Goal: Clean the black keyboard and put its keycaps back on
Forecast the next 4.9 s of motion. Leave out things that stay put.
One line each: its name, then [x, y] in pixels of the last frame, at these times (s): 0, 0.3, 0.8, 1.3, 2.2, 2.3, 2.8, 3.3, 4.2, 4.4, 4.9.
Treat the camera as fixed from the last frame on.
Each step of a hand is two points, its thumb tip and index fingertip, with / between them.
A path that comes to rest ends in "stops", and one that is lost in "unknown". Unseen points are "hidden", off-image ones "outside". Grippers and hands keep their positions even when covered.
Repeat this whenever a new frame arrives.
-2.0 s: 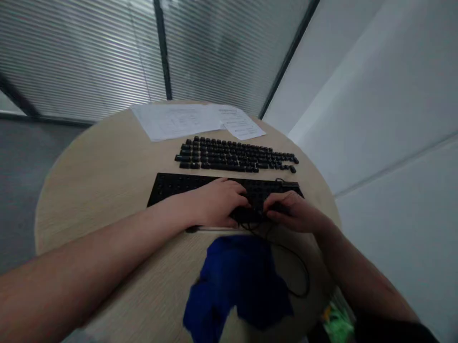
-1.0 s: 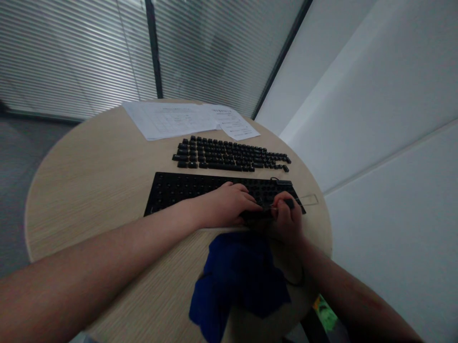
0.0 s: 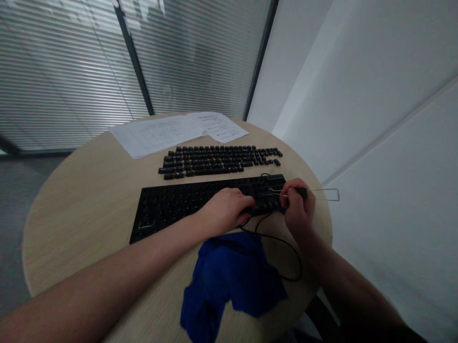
wire keycap puller with black handle: [300, 193] [288, 194] [277, 202] [271, 207] [275, 209] [275, 209] [275, 210] [270, 212] hidden hidden hidden
black keycap: hidden hidden [239, 193] [247, 200] [251, 204] [252, 204] [252, 204] [250, 207] [248, 164] [247, 167] [246, 168]
left hand: [248, 216]/[252, 211] [239, 203]/[245, 199] [236, 198]/[248, 178] [242, 204]/[257, 191] [244, 206]/[255, 198] [243, 207]/[256, 199] [243, 205]/[252, 198] [242, 210]/[247, 207] [212, 205]/[218, 198] stops
right hand: [288, 189]/[284, 196] [294, 185]/[277, 195] [265, 198]/[257, 193] [253, 206]/[250, 198] [252, 208]/[259, 206] [251, 210]/[260, 207] [250, 210]/[259, 205] [247, 212]/[253, 206] [249, 166]/[249, 164] [249, 170]/[247, 168] [249, 171]/[246, 167]

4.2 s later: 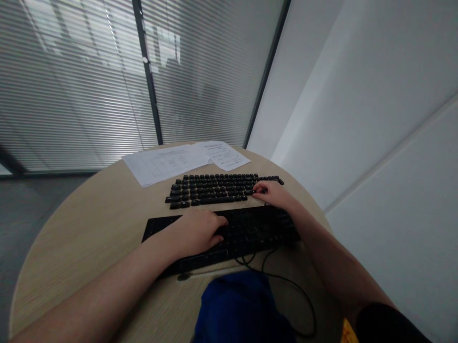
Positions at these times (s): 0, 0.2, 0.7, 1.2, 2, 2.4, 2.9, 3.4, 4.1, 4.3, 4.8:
wire keycap puller with black handle: hidden hidden hidden hidden hidden [288, 181] [287, 218] [282, 215] [276, 223] stops
right hand: [254, 194]/[254, 191] [254, 198]/[252, 195] [254, 199]/[251, 195] [253, 199]/[250, 197] [252, 198]/[252, 196] [290, 167]/[277, 174] [286, 204]/[281, 218] [287, 212]/[278, 216] [275, 211]/[273, 222] [272, 213]/[272, 225] [270, 214]/[271, 225]

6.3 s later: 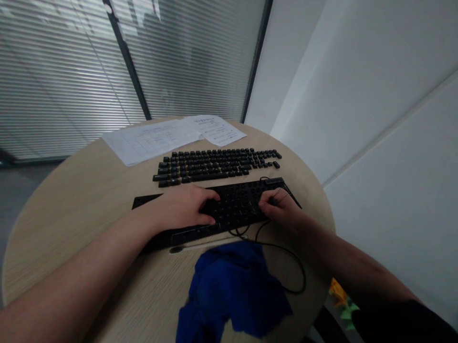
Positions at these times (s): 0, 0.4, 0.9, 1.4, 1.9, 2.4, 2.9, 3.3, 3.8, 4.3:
wire keycap puller with black handle: [272, 201] [277, 193] [270, 206] [273, 205] [268, 202] [265, 214] hidden hidden hidden hidden
black keycap: hidden [258, 209] [245, 220] [243, 222] [241, 211] [245, 214] [257, 161] [252, 172] stops
left hand: [211, 219]/[218, 200] [212, 219]/[219, 199] [241, 221]/[246, 219] [241, 223]/[243, 222] [237, 213]/[242, 211] [241, 220]/[243, 219] [212, 200]/[216, 195] [213, 214]/[208, 215] [212, 210]/[210, 210] [210, 209]/[209, 209]
right hand: [256, 206]/[264, 214] [262, 193]/[267, 202] [265, 199]/[260, 212] [269, 189]/[263, 213] [264, 196]/[251, 194] [245, 226]/[245, 218] [257, 165]/[257, 163] [255, 173]/[254, 172] stops

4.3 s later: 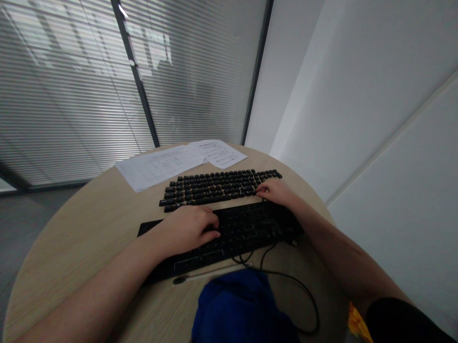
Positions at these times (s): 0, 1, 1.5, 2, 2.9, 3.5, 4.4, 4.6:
wire keycap puller with black handle: hidden [294, 200] [284, 214] [284, 215] [285, 217] [283, 215] [283, 224] [282, 224]
right hand: [258, 194]/[257, 193] [300, 190]/[288, 197] [282, 209]/[280, 217] [277, 215]/[279, 219] [277, 220]/[279, 225] [274, 217]/[278, 223] [273, 231]/[278, 233] [271, 233]/[278, 233]

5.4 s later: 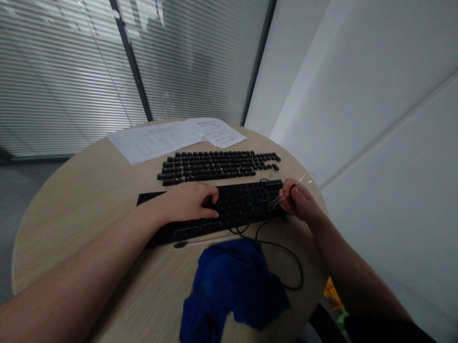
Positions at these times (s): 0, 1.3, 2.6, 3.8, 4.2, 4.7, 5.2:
wire keycap puller with black handle: [292, 190] [278, 206] hidden hidden hidden [294, 178] [292, 182]
black keycap: [271, 206] [250, 218] [266, 162] [258, 171] [262, 165] stops
left hand: [216, 215]/[212, 206] [246, 220]/[250, 220] [228, 192]/[234, 185] [225, 194]/[229, 197] [225, 195]/[228, 197] [223, 204]/[227, 201] [224, 217]/[231, 196]
right hand: [292, 187]/[286, 196] [278, 203]/[273, 213] [265, 166]/[265, 164] [258, 175]/[258, 173] [264, 164]/[263, 165] [300, 155]/[286, 173] [296, 179]/[289, 179]

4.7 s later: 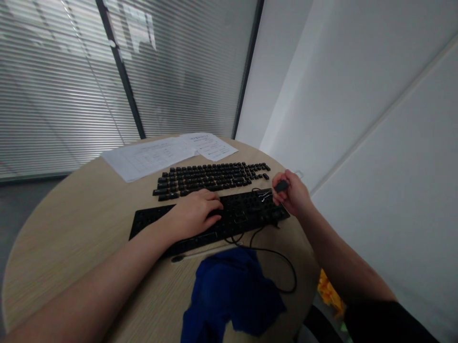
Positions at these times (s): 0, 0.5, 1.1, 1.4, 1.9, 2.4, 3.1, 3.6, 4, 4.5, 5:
wire keycap puller with black handle: [281, 187] [280, 190] [276, 202] [275, 203] [276, 202] [276, 201] [275, 208] [277, 207] [286, 201] [273, 219] [272, 226]
black keycap: hidden hidden [263, 217] [263, 217] [263, 217] [263, 217] [263, 217] [263, 217] [267, 213] [255, 229] [252, 239]
left hand: [218, 215]/[222, 212] [220, 228]/[226, 207] [221, 228]/[226, 207] [221, 228]/[226, 207] [221, 228]/[226, 207] [221, 228]/[226, 207] [222, 229]/[226, 207] [221, 230]/[226, 207] [221, 230]/[225, 209] [246, 234]/[254, 227] [247, 243]/[249, 241]
right hand: [284, 166]/[274, 183] [283, 188]/[277, 188] [271, 195]/[271, 204] [269, 198]/[269, 204] [269, 204]/[267, 205] [270, 203]/[268, 204] [268, 212]/[267, 217] [268, 200]/[271, 214] [280, 190]/[283, 203] [265, 209]/[270, 217] [262, 216]/[266, 226]

